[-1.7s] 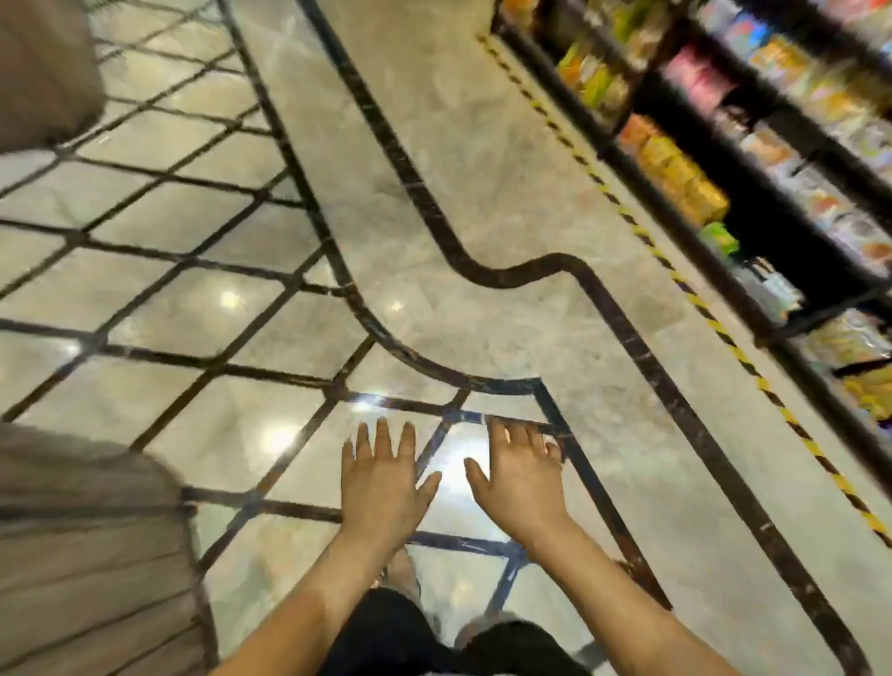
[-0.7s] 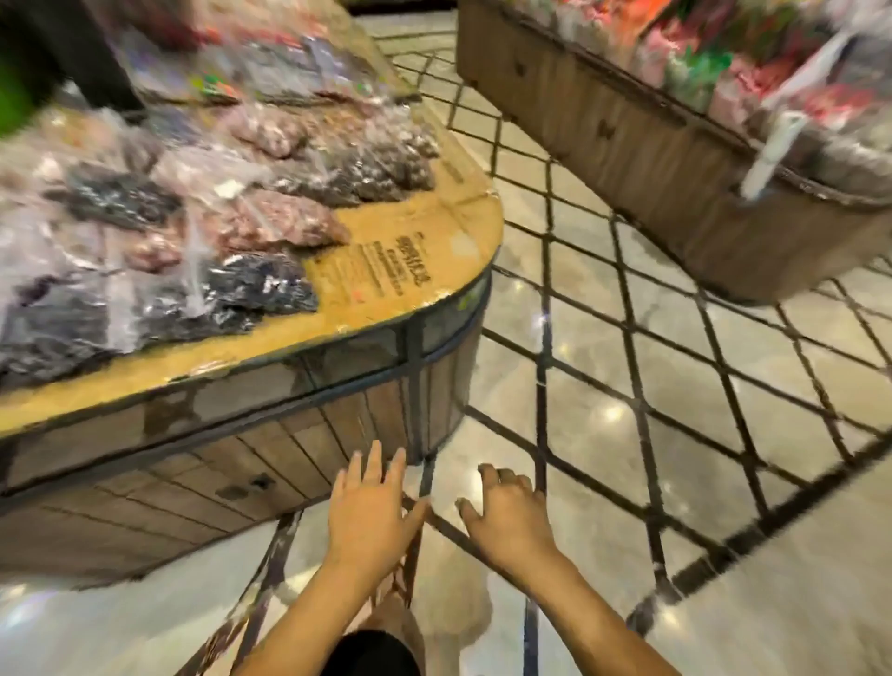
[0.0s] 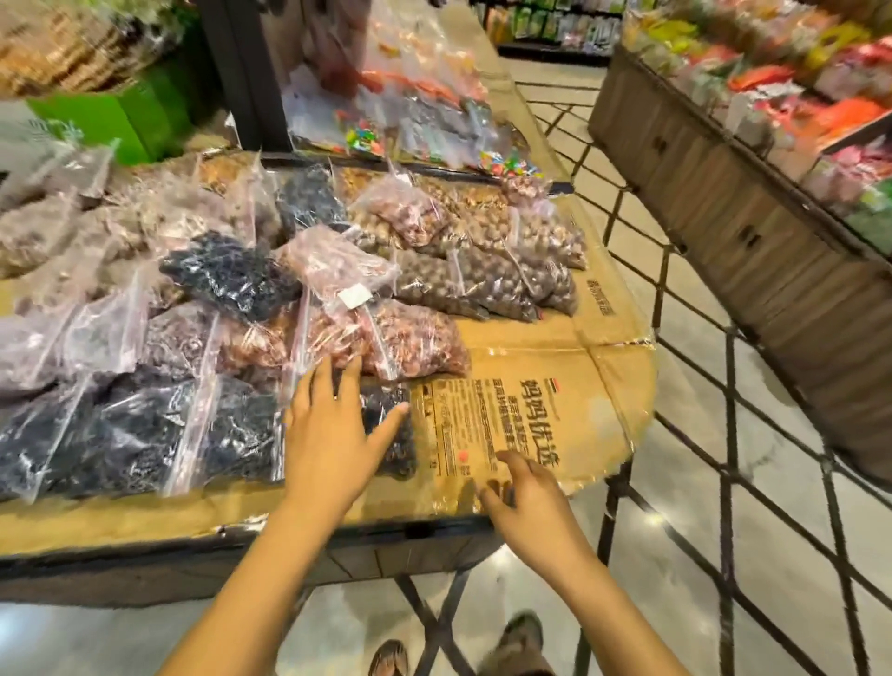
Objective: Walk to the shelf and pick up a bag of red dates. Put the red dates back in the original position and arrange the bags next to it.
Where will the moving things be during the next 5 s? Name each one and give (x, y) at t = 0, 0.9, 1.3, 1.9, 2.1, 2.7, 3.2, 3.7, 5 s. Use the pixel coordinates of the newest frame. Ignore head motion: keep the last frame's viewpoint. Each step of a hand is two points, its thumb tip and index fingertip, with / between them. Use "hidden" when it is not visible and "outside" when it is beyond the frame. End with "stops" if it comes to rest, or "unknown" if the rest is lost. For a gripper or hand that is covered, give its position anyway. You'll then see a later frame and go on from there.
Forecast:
bag of red dates with white label: (334, 265) (341, 282) (352, 277) (455, 241) (463, 241) (357, 282) (382, 293) (457, 322) (448, 324)
bag of pinkish red dates: (401, 209) (401, 209) (401, 209) (401, 209) (401, 209) (392, 200) (450, 230) (560, 265) (511, 318)
left hand: (403, 401)/(352, 354) (371, 240)/(310, 227) (357, 232)/(312, 243) (439, 219)/(418, 263) (475, 223)/(445, 244) (382, 269)/(323, 301) (448, 279)/(387, 313) (507, 313)/(491, 325) (463, 383)/(478, 400)
right hand: (480, 479)/(495, 448) (481, 322)/(475, 307) (449, 314)/(445, 297) (472, 225)/(485, 230) (473, 210)/(463, 222) (386, 229)/(418, 190) (462, 261)/(465, 222) (587, 292)/(571, 257) (543, 348)/(528, 292)

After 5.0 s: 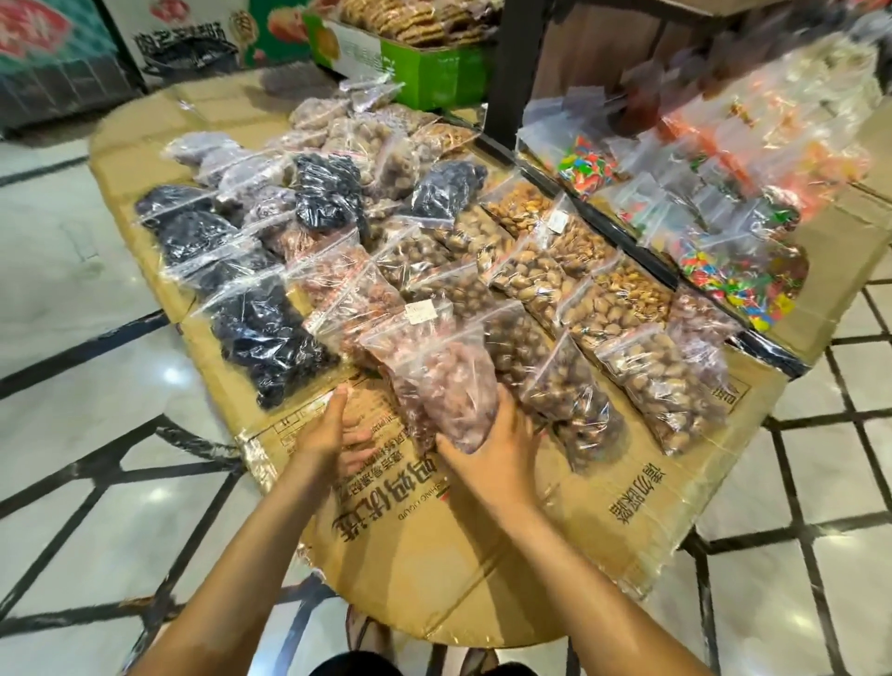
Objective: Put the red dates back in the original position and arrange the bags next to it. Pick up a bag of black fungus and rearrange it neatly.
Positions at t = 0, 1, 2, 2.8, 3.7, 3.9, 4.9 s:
bag of pinkish red dates: (453, 386) (483, 414) stops
bag of purplish red dates: (701, 334) (701, 334) (733, 305) (712, 475) (532, 472) (510, 467) hidden
left hand: (341, 385)/(364, 421) (754, 445)/(684, 404) (751, 336)/(672, 328) (737, 472)/(710, 451) (383, 531)/(363, 507) (312, 468)/(292, 446) (146, 241)/(150, 220)
right hand: (435, 435)/(502, 384) (812, 491)/(842, 454) (739, 299)/(747, 277) (843, 584)/(722, 452) (498, 497)/(557, 403) (446, 399)/(515, 339) (274, 181)/(339, 193)

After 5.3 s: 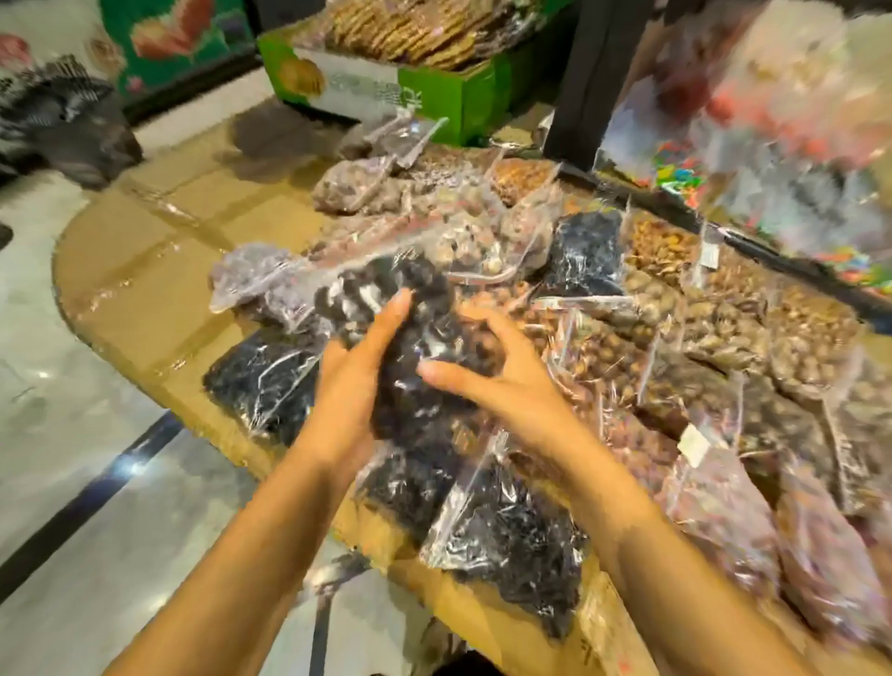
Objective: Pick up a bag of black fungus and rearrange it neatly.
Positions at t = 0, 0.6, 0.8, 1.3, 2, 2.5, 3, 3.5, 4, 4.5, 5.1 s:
large bag of black fungus: (404, 348) (396, 406) (370, 398) (194, 358) (244, 340) (235, 342) (210, 338) stops
smaller bag of black fungus: (585, 258) (584, 255) (579, 253) (540, 254) (462, 367) (486, 438) (440, 475) (642, 550) (653, 577) (572, 581) (611, 602)
left hand: (419, 306)/(408, 308) (389, 350)/(413, 368) (363, 347)/(391, 368) (142, 308)/(208, 321) (224, 358)/(239, 290) (198, 374)/(242, 299) (342, 558)/(356, 363) outside/(662, 571) (678, 618)/(620, 546) (532, 583)/(502, 484) (391, 523)/(431, 453)
right hand: (421, 369)/(442, 324) (601, 280)/(614, 295) (604, 262)/(614, 280) (596, 156)/(582, 199) (505, 291)/(462, 303) (521, 360)/(488, 362) (483, 379)/(455, 365) outside/(731, 550) (644, 675)/(724, 579) outside/(621, 540) (498, 623)/(597, 514)

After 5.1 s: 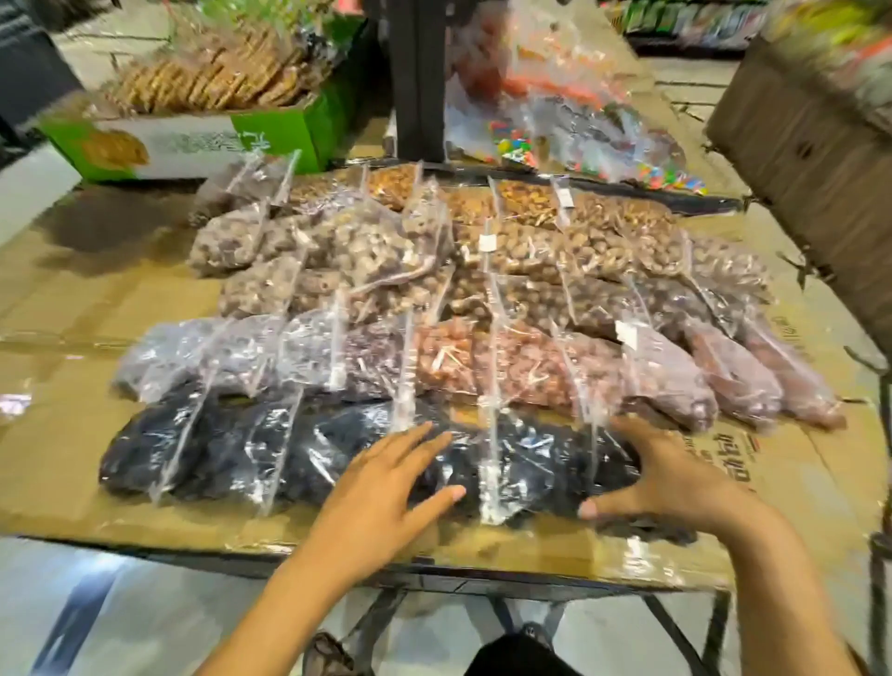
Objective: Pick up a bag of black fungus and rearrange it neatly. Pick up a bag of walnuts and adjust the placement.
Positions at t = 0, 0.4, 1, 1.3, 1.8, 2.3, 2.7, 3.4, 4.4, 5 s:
smaller bag of black fungus: (627, 477) (658, 488) stops
large bag of walnuts: (369, 251) (369, 251) (369, 251) (401, 274) (370, 180) (153, 259) (186, 285) (119, 221) (185, 284) (185, 284)
smaller bag of walnuts: (426, 220) (426, 220) (426, 220) (429, 212) (311, 190) (132, 228) (202, 300) (91, 262) (189, 240) (168, 244)
left hand: (460, 489)/(453, 426) (252, 393)/(253, 323) (393, 263)/(396, 209) (399, 273)/(389, 242) (297, 184)/(281, 179) (118, 188)/(78, 214) (193, 257)/(218, 264) (63, 194)/(138, 221) (179, 218)/(166, 222) (213, 196)/(212, 160)
right hand: (581, 513)/(594, 410) (383, 401)/(430, 346) (411, 223)/(445, 226) (428, 242)/(445, 246) (417, 182)/(419, 197) (198, 256)/(221, 260) (220, 266)/(220, 306) (144, 236)/(164, 250) (207, 305)/(254, 315) (210, 286)/(252, 272)

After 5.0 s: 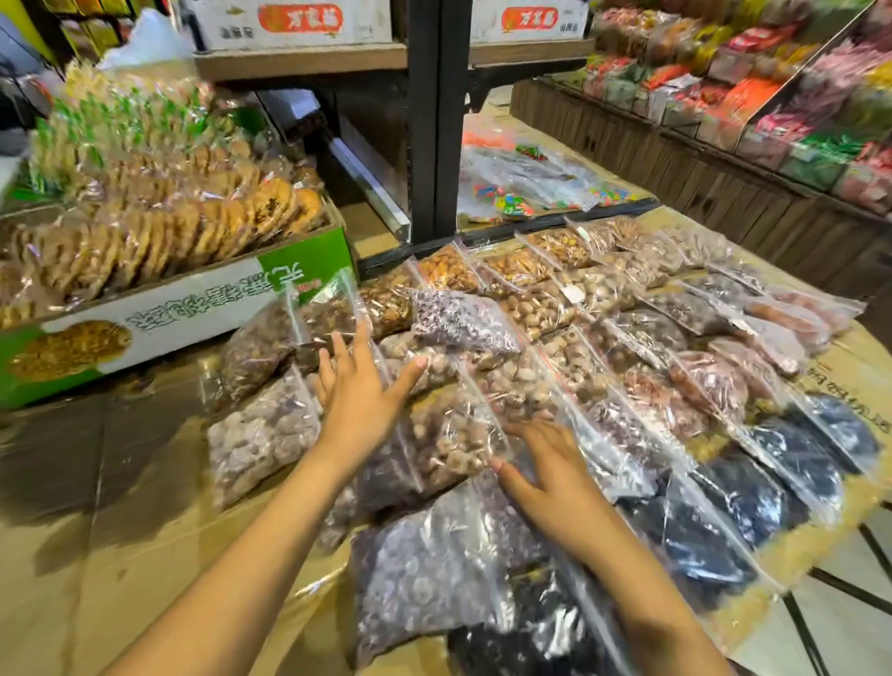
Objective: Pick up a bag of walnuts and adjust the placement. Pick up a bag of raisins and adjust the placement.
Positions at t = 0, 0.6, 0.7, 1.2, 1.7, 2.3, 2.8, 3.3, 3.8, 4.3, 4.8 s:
large bag of black fungus: (530, 634) (530, 634) (530, 634) (530, 634) (530, 634) (530, 634) (530, 634) (530, 634) (530, 634) (554, 632) (565, 631)
bag of purple raisins: (463, 322) (473, 319) (476, 318) (484, 322) (477, 520) (347, 585) (266, 632) (283, 625) stops
left hand: (422, 357)/(356, 318) (469, 290)/(435, 325) (478, 293)/(449, 322) (488, 306)/(416, 325) (505, 541)/(451, 512) outside/(322, 572) outside/(366, 527) (501, 566)/(437, 489) (467, 516)/(412, 500) (638, 638)/(550, 551) (620, 635)/(561, 563)
right hand: (494, 456)/(501, 419) (574, 354)/(572, 334) (585, 362)/(585, 340) (645, 376)/(642, 356) (534, 503)/(535, 477) (454, 609)/(455, 572) (583, 573)/(589, 550) (644, 507)/(645, 476) (605, 476)/(595, 444) (632, 531)/(643, 555) (648, 538)/(645, 549)

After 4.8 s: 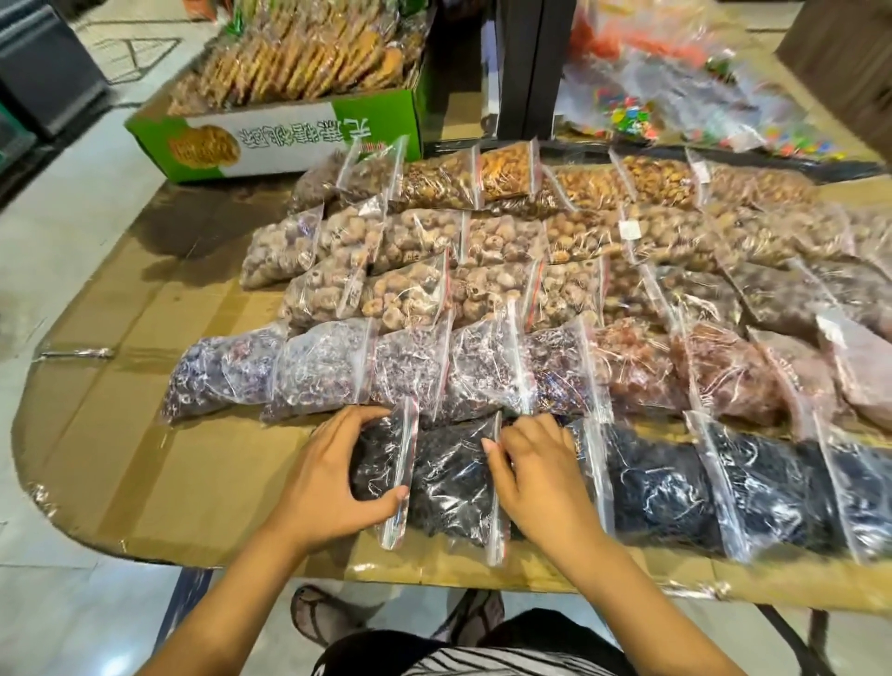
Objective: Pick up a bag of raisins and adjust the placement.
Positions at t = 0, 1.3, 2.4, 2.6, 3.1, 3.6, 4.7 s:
large bag of black fungus: (379, 467) (356, 475) hidden hidden hidden hidden hidden
smaller bag of black fungus: (864, 499) (864, 499) (854, 495) (855, 496) outside stops
left hand: (405, 486)/(393, 410) (553, 576)/(536, 436) (806, 543)/(781, 425) (878, 545)/(788, 419) outside outside outside
right hand: (487, 439)/(500, 461) (623, 479)/(626, 475) (880, 554)/(871, 434) (887, 559)/(875, 432) outside outside outside

